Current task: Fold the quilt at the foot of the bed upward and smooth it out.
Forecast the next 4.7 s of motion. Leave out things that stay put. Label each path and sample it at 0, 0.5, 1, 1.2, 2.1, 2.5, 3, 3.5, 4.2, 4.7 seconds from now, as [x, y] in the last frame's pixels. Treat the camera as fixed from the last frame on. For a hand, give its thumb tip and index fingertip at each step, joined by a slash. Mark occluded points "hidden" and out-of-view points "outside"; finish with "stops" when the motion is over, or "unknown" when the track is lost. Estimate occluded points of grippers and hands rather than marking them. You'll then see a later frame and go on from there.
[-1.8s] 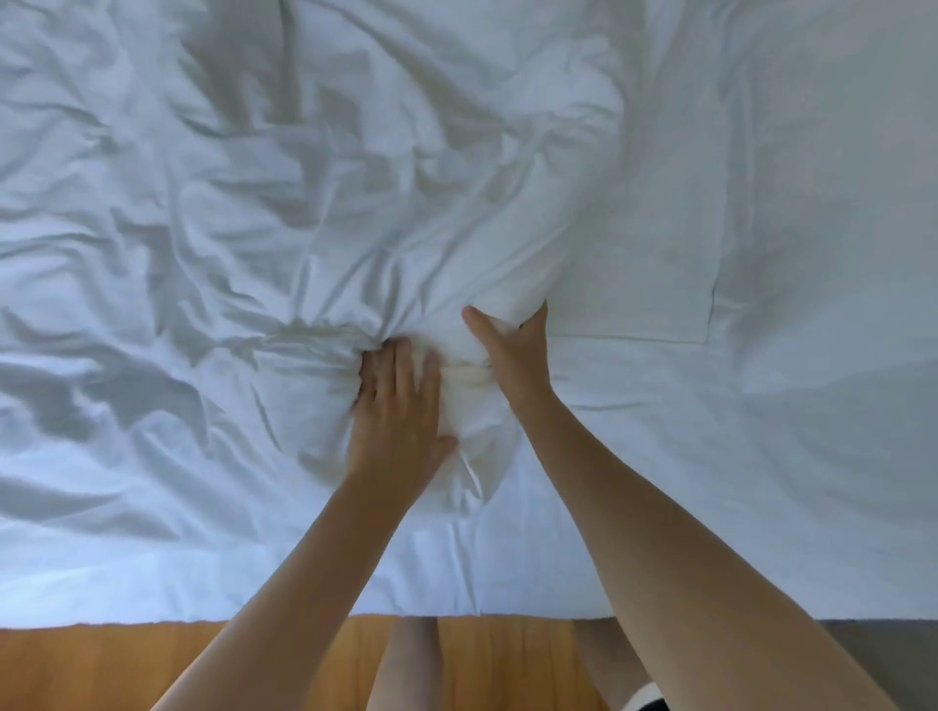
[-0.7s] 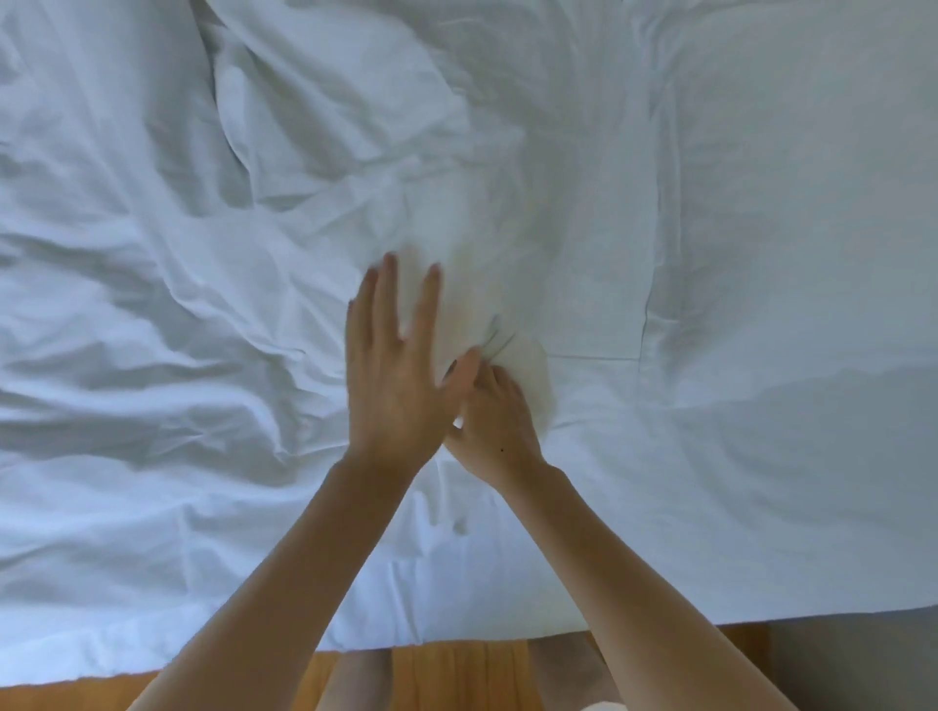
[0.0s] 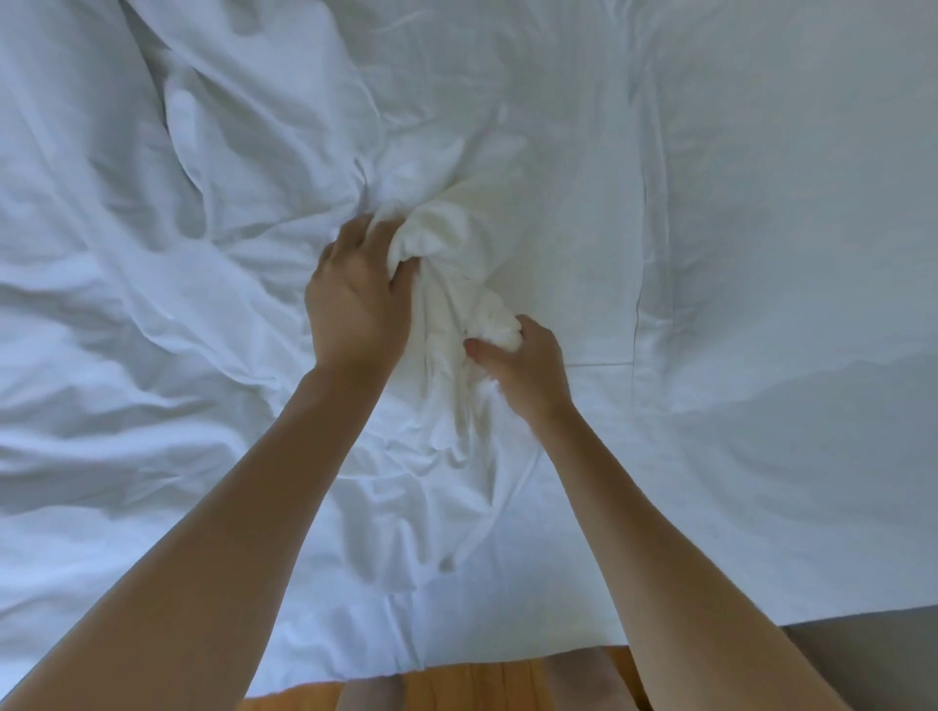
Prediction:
white quilt: [264, 293] [352, 236] [392, 282] [394, 275] [431, 263] [442, 260] [593, 231] [573, 250] [640, 336] [567, 380]
left hand: [408, 249]/[389, 228] [499, 259]/[476, 260] [621, 343]/[572, 275] [618, 374]/[560, 279] [563, 418]/[549, 358] [681, 379]/[637, 309] [758, 351]/[720, 260] [621, 495]/[599, 402] [733, 616]/[754, 591] [660, 628]/[664, 582]
right hand: [462, 344]/[483, 345] [636, 417]/[672, 394] [680, 258]/[698, 243] [615, 252]/[633, 253] [595, 360]/[610, 344] [736, 188]/[761, 192] outside [760, 188]/[885, 73] outside [895, 399]/outside

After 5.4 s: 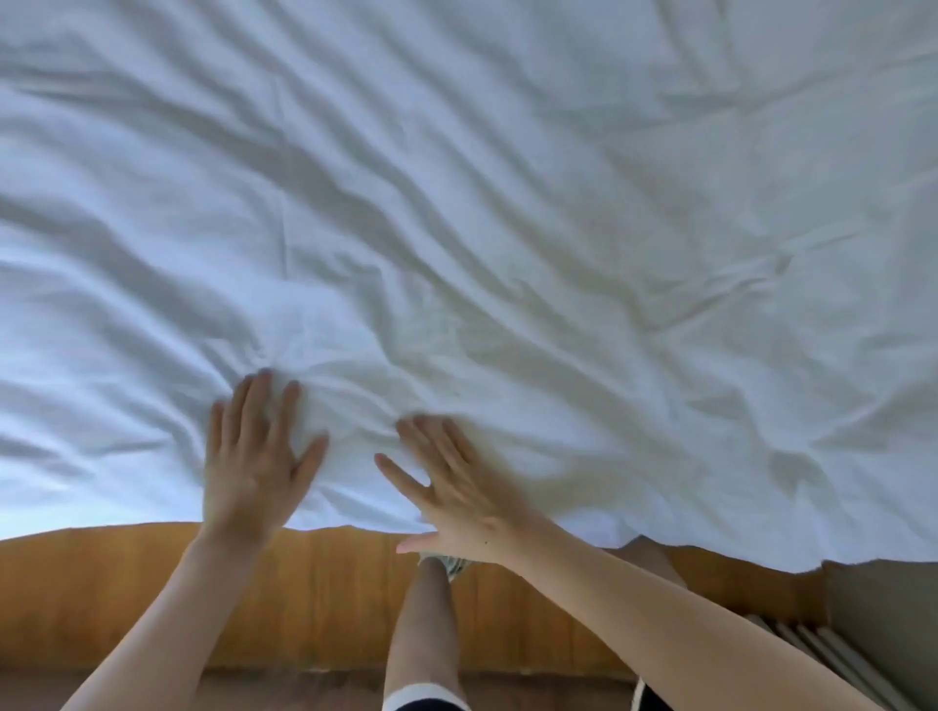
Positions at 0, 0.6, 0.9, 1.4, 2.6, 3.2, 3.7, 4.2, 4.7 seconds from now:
white quilt: [469, 264] [315, 325] [301, 356] [387, 350] [832, 203] [823, 72] outside [659, 34] outside
left hand: [320, 429]/[286, 384] [197, 429]/[189, 436] [158, 498]/[130, 520] [346, 431]/[322, 385] outside outside outside outside outside/[596, 1]
right hand: [405, 537]/[390, 444] [306, 474]/[332, 451] [290, 534]/[314, 495] [448, 404]/[464, 350] outside outside [825, 30]/[874, 5] outside outside

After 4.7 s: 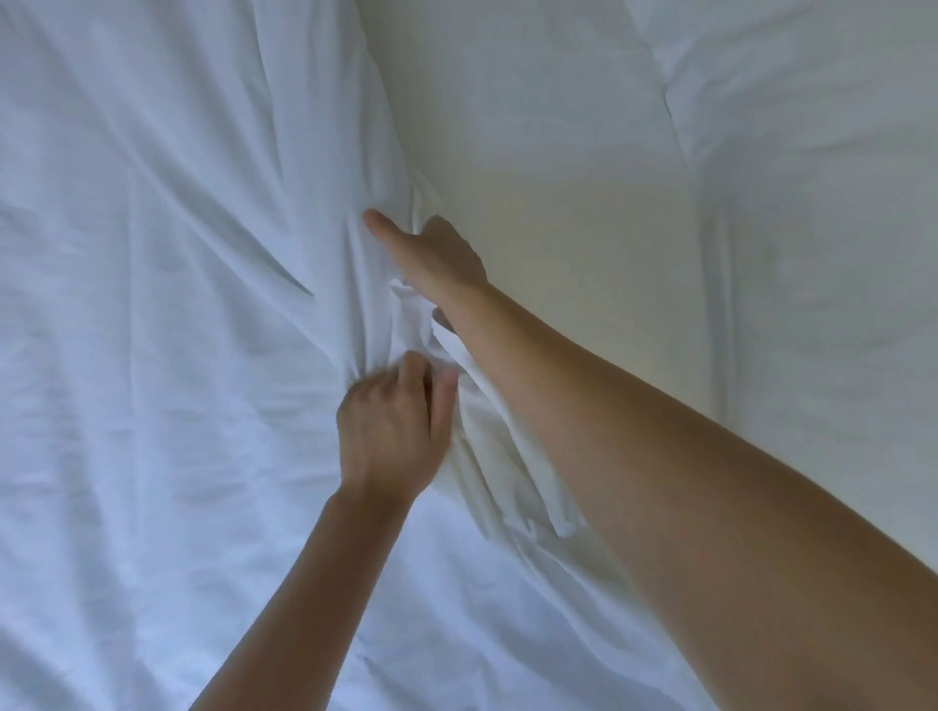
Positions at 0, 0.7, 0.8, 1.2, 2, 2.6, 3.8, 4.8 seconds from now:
white quilt: [249, 381] [254, 413] [255, 422] [400, 363] [636, 255] [793, 217] [730, 453] [206, 260]
left hand: [439, 360]/[420, 390] [458, 371]/[367, 368] [462, 378]/[386, 369] [591, 246]/[591, 273] outside/[861, 177] outside [696, 597]/[657, 537] outside
right hand: [370, 209]/[407, 247] [334, 212]/[381, 228] [345, 206]/[383, 212] outside outside outside outside outside

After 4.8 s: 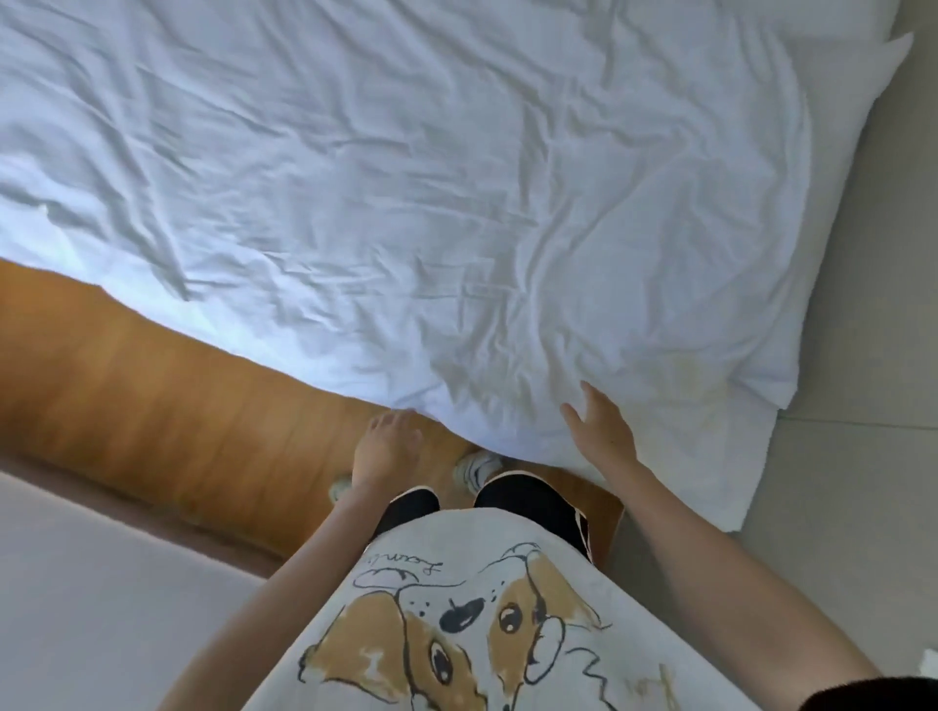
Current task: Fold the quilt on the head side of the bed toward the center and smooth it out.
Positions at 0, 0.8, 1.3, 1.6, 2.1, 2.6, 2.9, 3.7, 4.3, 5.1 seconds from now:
left hand: [412, 432]/[412, 411] [94, 552]/[107, 539] outside outside outside outside outside outside outside outside
right hand: [564, 403]/[584, 380] [166, 470]/[193, 447] outside/[33, 324] outside outside outside outside outside outside outside

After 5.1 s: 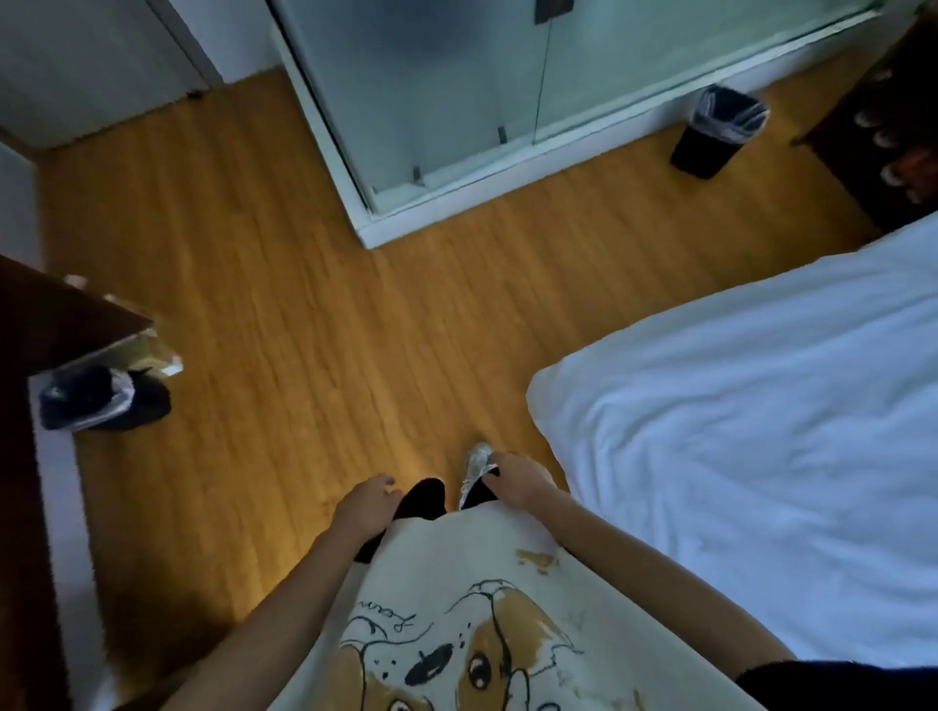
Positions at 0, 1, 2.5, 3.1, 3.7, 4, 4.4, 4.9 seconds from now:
white quilt: [777, 440] [777, 440] [777, 440] [777, 440] outside outside outside outside
left hand: [400, 485]/[393, 476] [593, 127]/[595, 135] outside outside outside outside outside outside
right hand: [493, 473]/[492, 475] [624, 168]/[621, 182] outside outside outside outside outside outside

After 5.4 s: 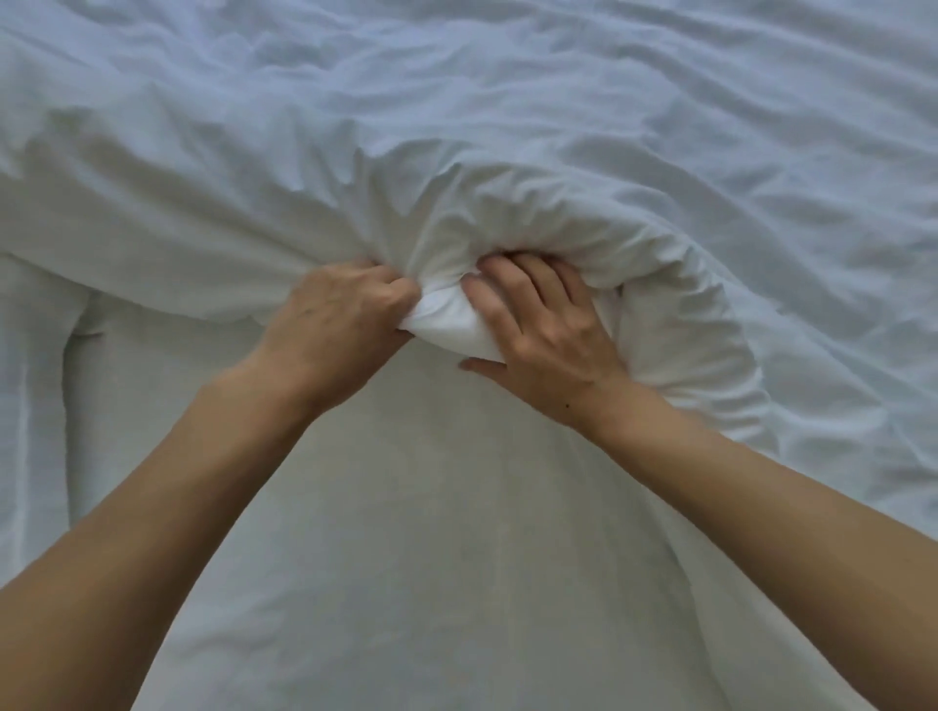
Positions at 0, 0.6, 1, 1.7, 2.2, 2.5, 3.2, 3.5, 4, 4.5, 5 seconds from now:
white quilt: [601, 205] [580, 185] [562, 196] [554, 252] [568, 224] [565, 227] [535, 261] [544, 287] [535, 314] [488, 331] [485, 381]
left hand: [410, 317]/[378, 322] [379, 413]/[231, 411] [320, 402]/[280, 317] [380, 354]/[379, 306] [383, 392]/[363, 387] [290, 519]/[258, 522] [309, 534]/[273, 474] [334, 557]/[287, 477] [356, 459]/[334, 423] outside outside/[124, 668]
right hand: [458, 345]/[483, 272] [401, 439]/[511, 443] [426, 314]/[482, 338] [453, 431]/[431, 379] [424, 374]/[461, 383] [348, 505]/[421, 516] [432, 428]/[457, 444] [346, 565]/[420, 460] [447, 556]/[449, 521] outside outside/[334, 654]

